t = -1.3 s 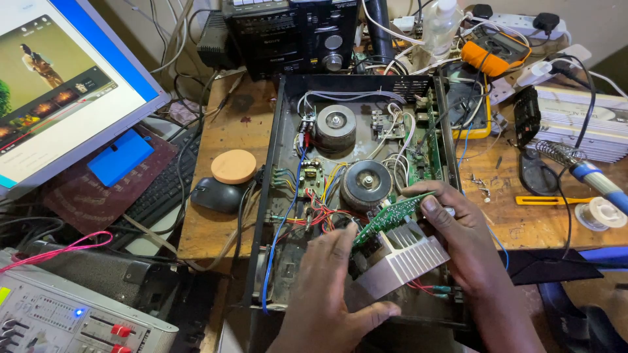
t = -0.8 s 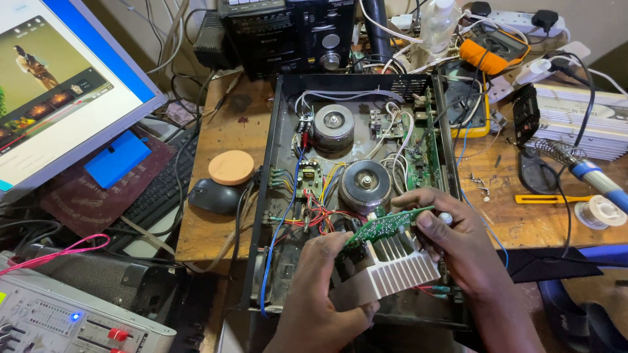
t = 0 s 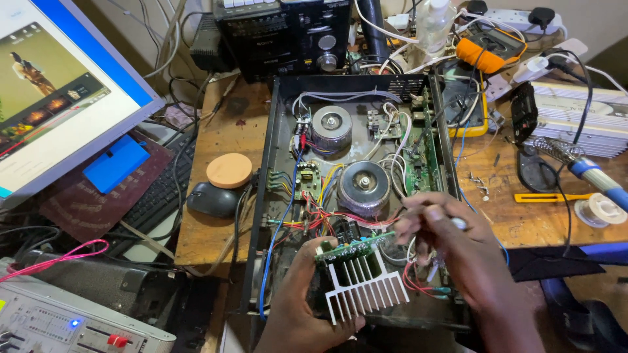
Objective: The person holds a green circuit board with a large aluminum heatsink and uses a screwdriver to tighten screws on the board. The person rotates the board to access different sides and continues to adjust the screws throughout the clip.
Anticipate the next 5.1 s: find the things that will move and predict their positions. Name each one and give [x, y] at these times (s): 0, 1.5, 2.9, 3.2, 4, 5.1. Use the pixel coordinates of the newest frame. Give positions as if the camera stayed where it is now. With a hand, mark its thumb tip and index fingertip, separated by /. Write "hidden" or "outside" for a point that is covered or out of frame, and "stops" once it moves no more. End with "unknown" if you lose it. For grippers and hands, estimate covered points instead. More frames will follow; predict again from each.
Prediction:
green circuit board with aluminum heatsink: [361, 273] [329, 276] [296, 239] [277, 245] [293, 245] [293, 246]
clear-handled screwdriver: [455, 225] [440, 257] [334, 285] [353, 255] [365, 266] [361, 265]
left hand: [362, 320]/[338, 246] [309, 309]/[338, 233] [337, 303]/[300, 209] [280, 240]/[266, 207] [289, 261]/[283, 211] [287, 257]/[287, 214]
right hand: [427, 211]/[405, 203] [450, 265]/[452, 251] [328, 288]/[307, 240] [338, 259]/[325, 237] [368, 278]/[379, 254] [361, 272]/[371, 265]

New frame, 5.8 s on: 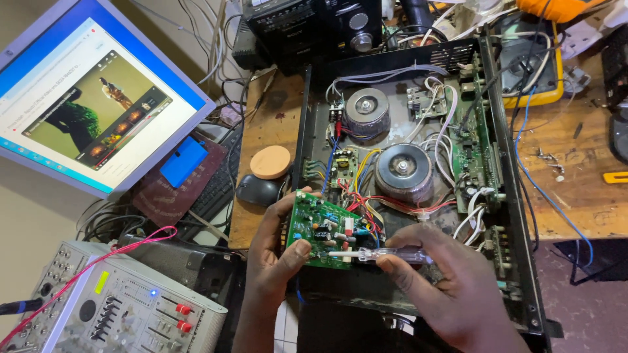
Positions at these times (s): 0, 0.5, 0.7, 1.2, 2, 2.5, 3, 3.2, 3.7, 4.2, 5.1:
green circuit board with aluminum heatsink: [319, 231] [323, 230] [321, 230] [313, 232] [296, 231] [302, 229] [304, 228] [301, 231] [310, 232] [317, 234] [314, 236]
clear-handled screwdriver: [383, 255] [384, 253] [382, 254] [377, 249] [372, 258] [375, 256] [367, 254] [374, 264] [348, 258] [346, 257] [401, 262]
left hand: [305, 244]/[306, 199] [307, 242]/[306, 198] [306, 243]/[306, 197] [299, 244]/[301, 200] [291, 238]/[293, 197] [301, 237]/[298, 197] [302, 234]/[298, 195] [304, 238]/[302, 197] [308, 227]/[292, 196] [310, 225]/[300, 198] [317, 271]/[295, 203]
right hand: [384, 261]/[389, 254] [387, 259]/[393, 250] [387, 260]/[393, 251] [380, 249]/[392, 249] [385, 242]/[374, 221] [384, 242]/[384, 232] [378, 256]/[376, 253] [376, 282]/[361, 255] [384, 285]/[354, 250] [390, 285]/[354, 248] [380, 271]/[373, 250]

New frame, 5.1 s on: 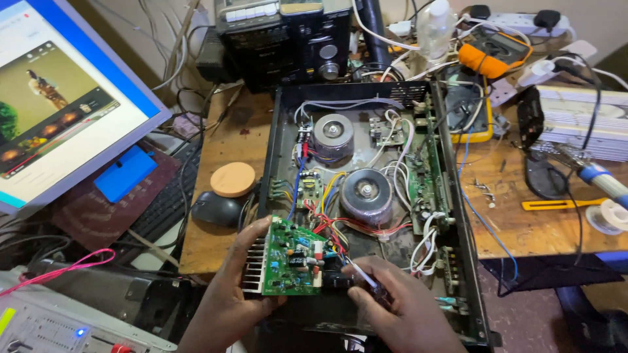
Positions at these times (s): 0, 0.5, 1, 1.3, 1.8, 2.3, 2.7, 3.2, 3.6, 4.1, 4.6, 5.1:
green circuit board with aluminum heatsink: [287, 260] [361, 237] [375, 234] [398, 243] [354, 242] [349, 240] [350, 240] [350, 256] [354, 242] [357, 233] [353, 230] [365, 221]
clear-handled screwdriver: [373, 284] [413, 261] [443, 244] [448, 242] [458, 262] [430, 265] [418, 262] [421, 302] [445, 275] [446, 257] [448, 257] [473, 259]
left hand: [291, 297]/[269, 225] [376, 286]/[329, 215] [361, 298]/[333, 226] [372, 293]/[369, 252] [319, 285]/[329, 224] [330, 250]/[333, 217] [332, 247]/[312, 203] [314, 242]/[317, 216] [323, 257]/[324, 209] [330, 246]/[329, 213] [321, 247]/[323, 213] [344, 218]/[320, 183]
right hand: [352, 294]/[345, 273] [383, 265]/[405, 281] [425, 246]/[417, 228] [428, 249]/[429, 224] [440, 256]/[428, 224] [423, 277]/[408, 263] [420, 280]/[404, 246] [405, 316]/[396, 291] [412, 292]/[405, 273] [415, 268]/[412, 255] [416, 256]/[413, 242] [431, 261]/[428, 248]

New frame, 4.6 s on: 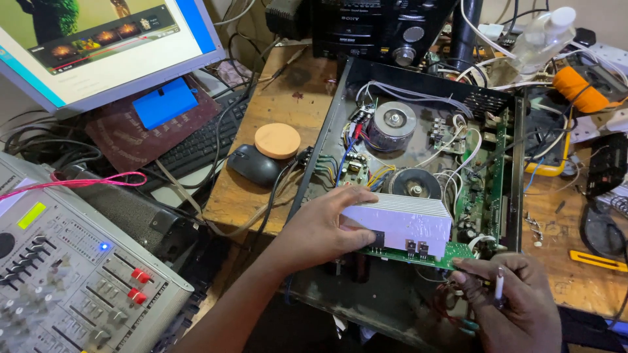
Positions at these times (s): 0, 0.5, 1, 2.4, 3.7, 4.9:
green circuit board with aluminum heatsink: [402, 230] [420, 225] [421, 233] [415, 244] [415, 235] [412, 235]
clear-handled screwdriver: [498, 287] [527, 297] [528, 293] [564, 226] [456, 285] [441, 279]
left hand: [369, 238]/[376, 204] [406, 216]/[386, 172] [390, 232]/[384, 173] [386, 270]/[391, 216] [395, 255]/[382, 201] [391, 257]/[382, 203]
right hand: [461, 275]/[461, 261] [476, 285]/[476, 272] [475, 284]/[476, 272] [551, 229]/[553, 235] [407, 269]/[406, 263] [404, 263]/[399, 267]

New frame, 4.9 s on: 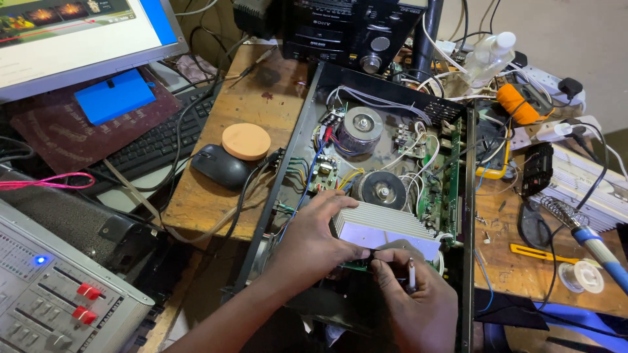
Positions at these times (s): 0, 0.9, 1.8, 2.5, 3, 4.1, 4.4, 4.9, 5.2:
green circuit board with aluminum heatsink: [385, 235] [388, 241] [416, 210] [423, 215] [425, 214] [428, 213] [429, 213] [421, 210] [421, 207]
clear-handled screwdriver: [412, 276] [472, 265] [485, 229] [475, 266] [496, 237] [494, 210] [495, 211] [472, 222] [446, 216]
small metal screw: [373, 254] [374, 247] [412, 198] [413, 208] [418, 210] [438, 208] [439, 208] hidden hidden
left hand: [366, 257]/[356, 204] [368, 250]/[358, 204] [409, 203]/[400, 160] [403, 204]/[407, 170] [419, 208]/[403, 164] stops
right hand: [379, 262]/[374, 267] [445, 257]/[447, 232] [458, 222]/[451, 212] [475, 281]/[465, 255] [490, 251]/[516, 242] [497, 219]/[527, 186] [499, 220]/[527, 188] [477, 244]/[482, 214] [475, 266]/[455, 250]

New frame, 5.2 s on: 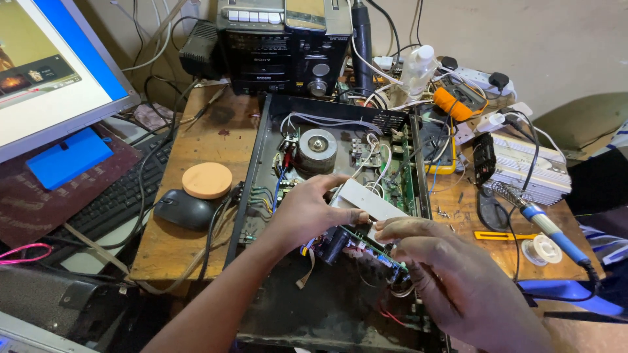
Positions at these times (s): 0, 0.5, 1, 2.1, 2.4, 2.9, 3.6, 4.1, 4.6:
green circuit board with aluminum heatsink: [371, 218] [371, 221] [361, 221] [356, 217] [361, 219] [356, 212] [364, 220] [359, 211] [355, 230]
clear-handled screwdriver: [381, 226] [405, 216] hidden hidden hidden hidden hidden hidden hidden
left hand: [368, 218]/[352, 179] [365, 217]/[356, 185] [368, 214]/[354, 181] [356, 216]/[352, 181] [370, 217]/[357, 181] [354, 216]/[355, 181] [375, 219]/[352, 177] [363, 218]/[364, 190] [375, 215]/[356, 184]
right hand: [413, 267]/[392, 256] [385, 222]/[416, 223] [393, 233]/[366, 209] [389, 238]/[337, 198] [388, 224]/[357, 185] [398, 238]/[371, 221] [382, 225]/[370, 196] [393, 238]/[381, 223] [402, 258]/[364, 209]

